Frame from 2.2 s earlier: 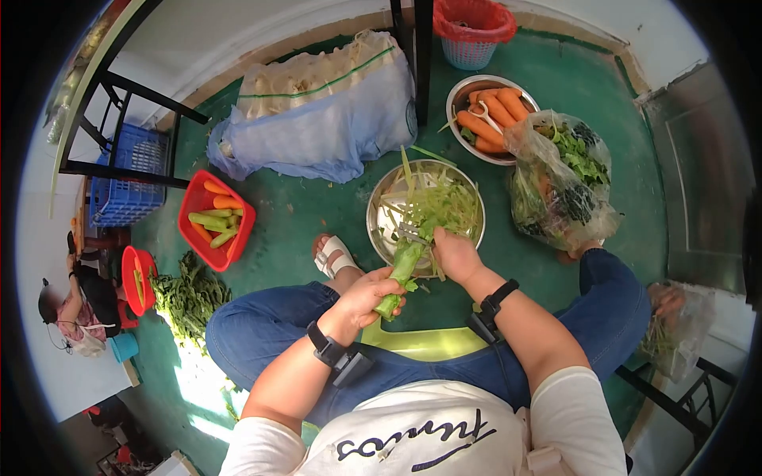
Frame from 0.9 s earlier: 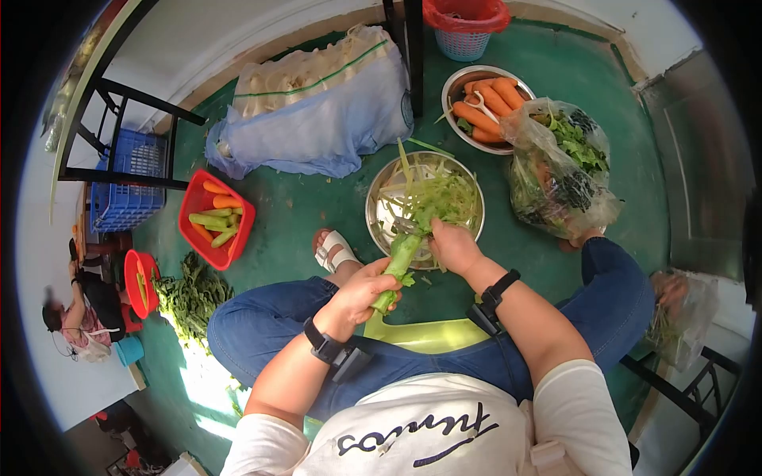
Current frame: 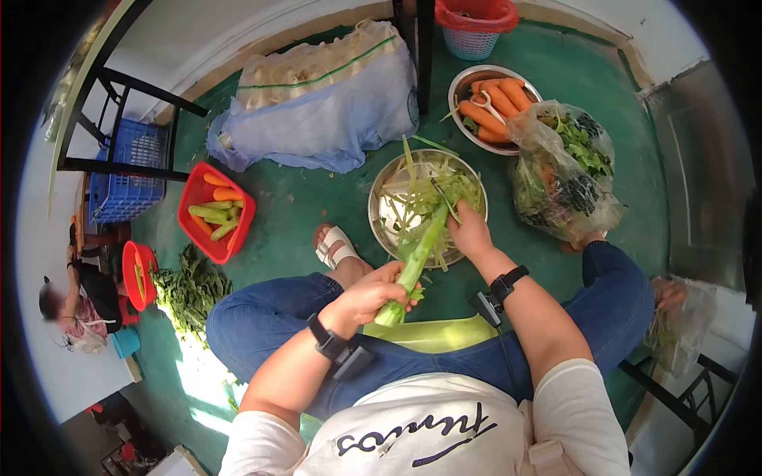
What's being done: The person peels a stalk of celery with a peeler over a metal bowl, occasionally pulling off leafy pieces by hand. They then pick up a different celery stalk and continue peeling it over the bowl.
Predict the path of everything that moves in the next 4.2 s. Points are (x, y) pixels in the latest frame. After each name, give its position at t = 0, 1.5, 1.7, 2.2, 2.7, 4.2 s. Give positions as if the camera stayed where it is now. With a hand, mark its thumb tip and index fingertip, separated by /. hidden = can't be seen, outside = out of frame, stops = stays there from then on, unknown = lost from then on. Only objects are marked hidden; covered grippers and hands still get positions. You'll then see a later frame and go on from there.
long green vegetable stalk: (418, 259) (404, 261) (412, 259) (399, 263) (413, 251) (410, 221)
metal peeler: (446, 202) (431, 216) (470, 207) (414, 240) (466, 227) (481, 184)
left hand: (410, 296)/(419, 273) (403, 284)/(409, 267) (406, 289)/(415, 271) (404, 263)/(411, 255) (404, 268)/(413, 261) (408, 243)/(412, 238)
right hand: (450, 217)/(458, 212) (442, 229)/(445, 223) (471, 217)/(477, 214) (433, 250)/(440, 243) (468, 240)/(474, 236) (474, 205)/(474, 191)

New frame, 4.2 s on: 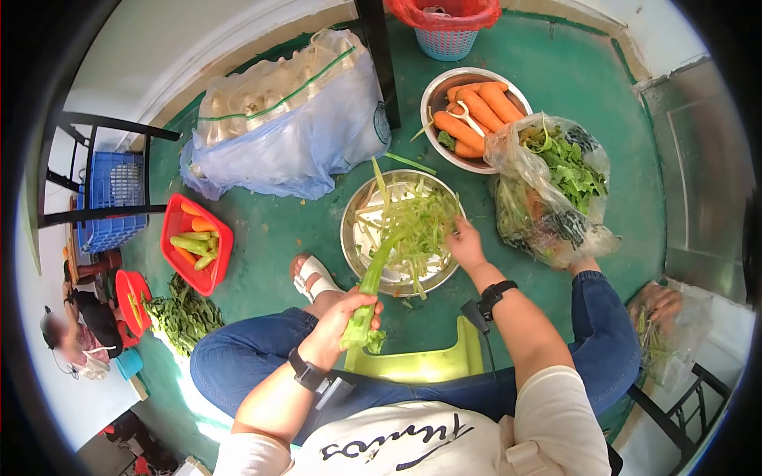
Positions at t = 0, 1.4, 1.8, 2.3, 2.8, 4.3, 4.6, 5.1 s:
long green vegetable stalk: (374, 274) (361, 292) (373, 310) (364, 322) (368, 320) (366, 324) (366, 335) (359, 330)
metal peeler: (457, 212) (437, 244) (385, 320) (384, 291) (418, 264) (437, 263) (429, 266) (405, 289)
left hand: (372, 300)/(378, 290) (367, 307)/(370, 287) (386, 347)/(386, 315) (374, 350)/(375, 330) (373, 341)/(378, 318) (354, 347)/(367, 334) (346, 363)/(367, 343) (335, 354)/(364, 337)
right hand: (450, 236)/(451, 219) (440, 259)/(439, 243) (409, 329)/(411, 323) (403, 299)/(402, 293) (428, 273)/(435, 266) (437, 270)/(444, 266) (433, 272)/(442, 266) (449, 277)/(458, 273)

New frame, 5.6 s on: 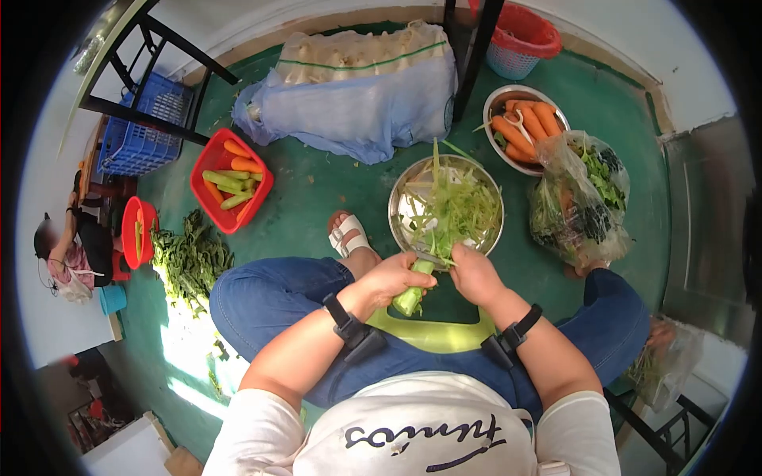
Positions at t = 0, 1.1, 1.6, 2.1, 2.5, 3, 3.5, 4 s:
long green vegetable stalk: (423, 269) (430, 270) (429, 265) (429, 265) (424, 269) (440, 274) (430, 275) (431, 276)
metal peeler: (433, 259) (443, 259) (447, 244) (479, 236) (445, 254) (475, 242) (457, 238) (469, 242)
left hand: (434, 281)/(436, 268) (435, 279)/(438, 269) (427, 279)/(433, 269) (420, 277)/(429, 271) (422, 273)/(427, 276) (419, 283)/(430, 285) (428, 290)/(435, 274) (429, 293)/(438, 278)
right hand: (453, 265)/(456, 257) (454, 264)/(456, 251) (462, 252)/(463, 242) (479, 242)/(486, 242) (455, 263)/(461, 253) (474, 247)/(481, 244) stops

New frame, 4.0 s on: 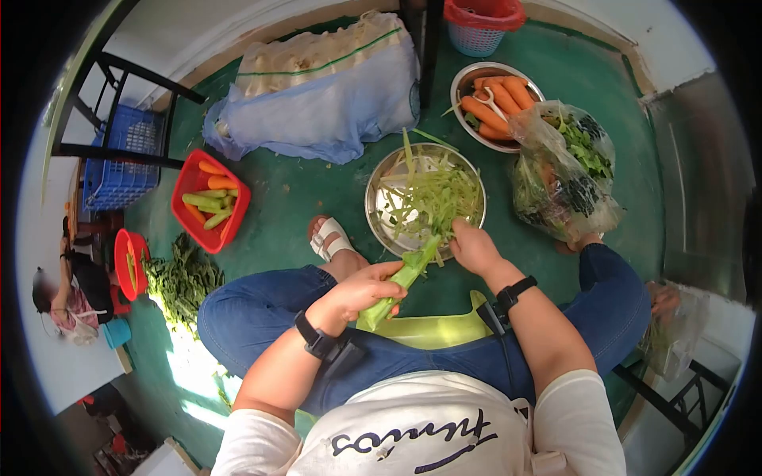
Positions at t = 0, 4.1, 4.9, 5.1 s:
metal peeler: (448, 232) hidden (438, 222) (444, 216)

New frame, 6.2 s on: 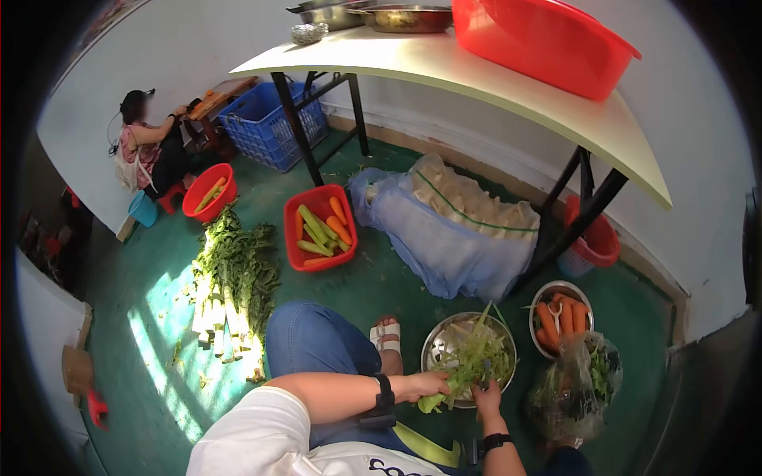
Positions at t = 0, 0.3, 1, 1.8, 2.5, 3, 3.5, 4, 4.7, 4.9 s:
long green vegetable stalk: (452, 383) (451, 380) (455, 383) (457, 385) (465, 388) (452, 385) (455, 388) (461, 378) stops
metal peeler: (486, 374) (477, 383) (468, 383) (494, 378) (493, 379) (492, 383) (478, 383) (479, 383) (501, 368) (494, 369)
right hand: (473, 385)/(476, 385) (471, 384)/(472, 381) (477, 396)/(484, 387) (492, 383)/(497, 383) (490, 386)/(495, 386) (492, 387)/(495, 389) (480, 389)/(484, 389) (485, 382)/(478, 390) (496, 365)/(490, 370) (492, 376)/(498, 377)

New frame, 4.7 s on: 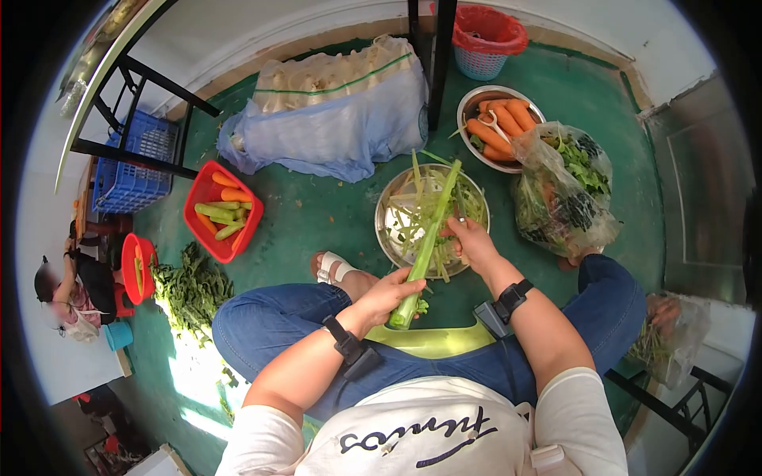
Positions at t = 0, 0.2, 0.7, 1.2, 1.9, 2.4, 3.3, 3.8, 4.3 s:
long green vegetable stalk: (426, 249) (419, 253) (414, 278) (410, 275) (414, 280) (413, 281) (421, 285) stops
metal peeler: (460, 219) (455, 223) (449, 231) (468, 243) (455, 238) (441, 238) (450, 232) (472, 234) (460, 225)
left hand: (424, 280)/(426, 278) (417, 273)/(420, 275) (407, 281)/(413, 282) (398, 278)/(408, 290) (399, 281)/(418, 278) (399, 280)/(421, 278) (412, 287)/(429, 282) (403, 290)/(421, 289) (425, 309)/(430, 280)
right hand: (451, 220)/(450, 226) (457, 231)/(465, 228) (454, 240)/(461, 234) (464, 245)/(471, 244) (457, 242)/(464, 238) (448, 245)/(452, 238) (458, 241)/(461, 234) (473, 235)/(478, 235) (468, 234)/(469, 228)

